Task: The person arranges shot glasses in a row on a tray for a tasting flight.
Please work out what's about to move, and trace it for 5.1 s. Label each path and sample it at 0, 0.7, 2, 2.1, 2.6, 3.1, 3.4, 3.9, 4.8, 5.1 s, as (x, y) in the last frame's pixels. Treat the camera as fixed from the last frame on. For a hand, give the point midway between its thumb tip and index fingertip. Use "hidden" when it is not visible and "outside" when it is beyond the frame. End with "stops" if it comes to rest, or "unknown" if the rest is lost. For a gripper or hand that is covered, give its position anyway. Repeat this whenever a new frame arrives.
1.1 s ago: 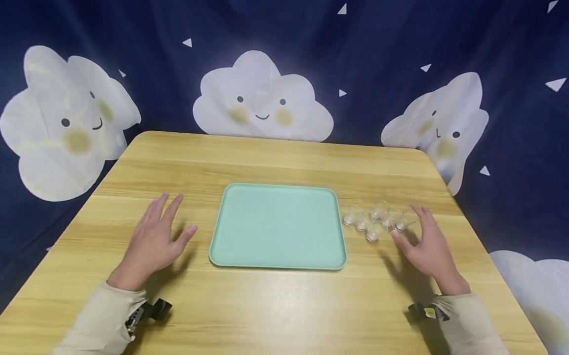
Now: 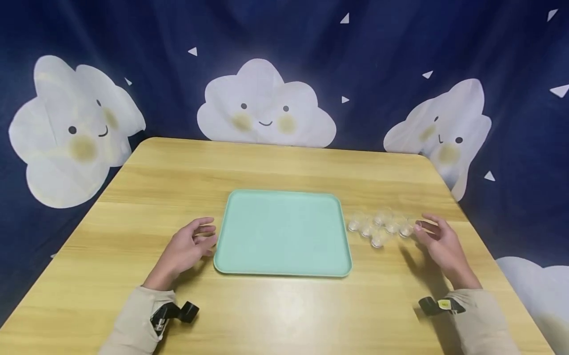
clear shot glass: (409, 228) (409, 228) (411, 226) (413, 225) (415, 214) (409, 206) (399, 203) (379, 197) (345, 197) (332, 196)
left hand: (212, 228) (216, 234) (215, 244) stops
right hand: (421, 221) (412, 222) (414, 221) (416, 219) (417, 208) (412, 200) (403, 196) (381, 193) (344, 191) (331, 189)

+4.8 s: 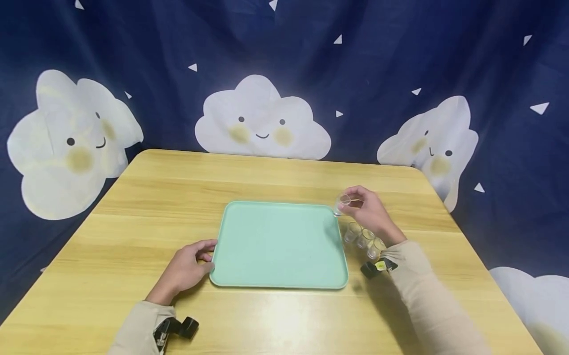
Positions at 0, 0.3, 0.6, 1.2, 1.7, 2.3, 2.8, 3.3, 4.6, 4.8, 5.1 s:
clear shot glass: (341, 206) (329, 206) (317, 206) (296, 206) (280, 207) (262, 212) (246, 220) (237, 226) (233, 230) stops
right hand: (340, 201) (328, 199) (316, 199) (293, 202) (275, 203) (256, 209) (241, 216) (231, 222) (226, 228) (226, 228) (230, 224)

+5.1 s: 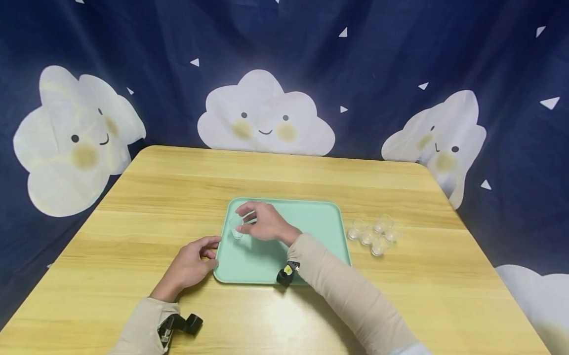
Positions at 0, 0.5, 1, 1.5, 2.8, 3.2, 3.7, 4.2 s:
right hand: (234, 222) (258, 200) (298, 184) (331, 182) (394, 198) (398, 210) (398, 218) (395, 224)

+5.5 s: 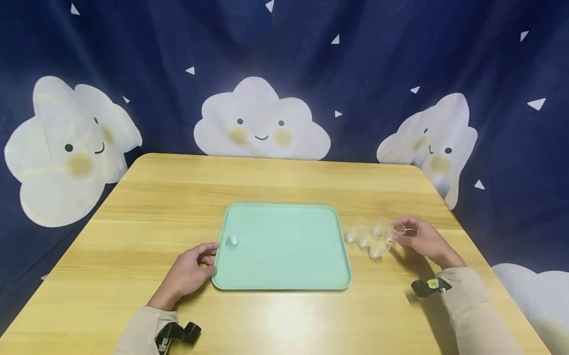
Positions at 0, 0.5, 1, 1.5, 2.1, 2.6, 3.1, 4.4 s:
clear shot glass: (395, 234) (397, 228) (401, 221) (392, 214) (373, 210) (354, 210) (336, 209) (298, 216)
right hand: (393, 231) (397, 224) (399, 216) (391, 208) (370, 206) (351, 206) (332, 206) (293, 215)

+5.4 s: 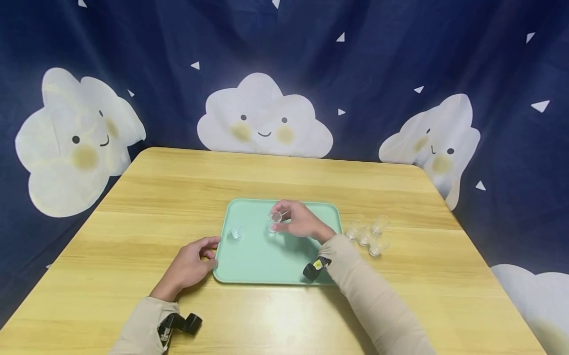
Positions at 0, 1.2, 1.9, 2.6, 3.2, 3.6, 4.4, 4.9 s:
clear shot glass: (275, 223) (259, 228) stops
right hand: (269, 223) (254, 228) (253, 229) (277, 208) (330, 189) (356, 189) (387, 205) (383, 213)

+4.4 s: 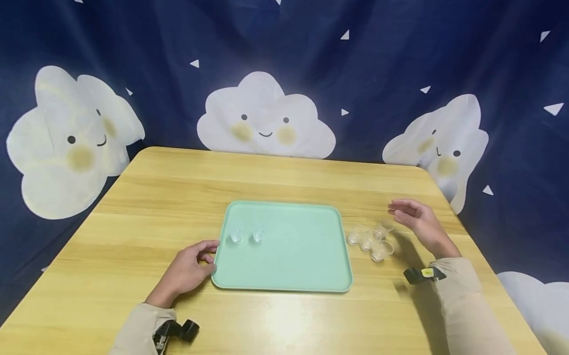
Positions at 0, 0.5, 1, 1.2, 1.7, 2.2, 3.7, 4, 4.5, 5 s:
clear shot glass: (381, 231) (381, 231) (381, 231) (381, 231) (383, 228) (385, 222) (357, 213) (349, 213) (335, 215) (322, 218)
right hand: (391, 209) (387, 218) (381, 224) (379, 226) (380, 225) (382, 216) (353, 210) (345, 210) (331, 211) (317, 214)

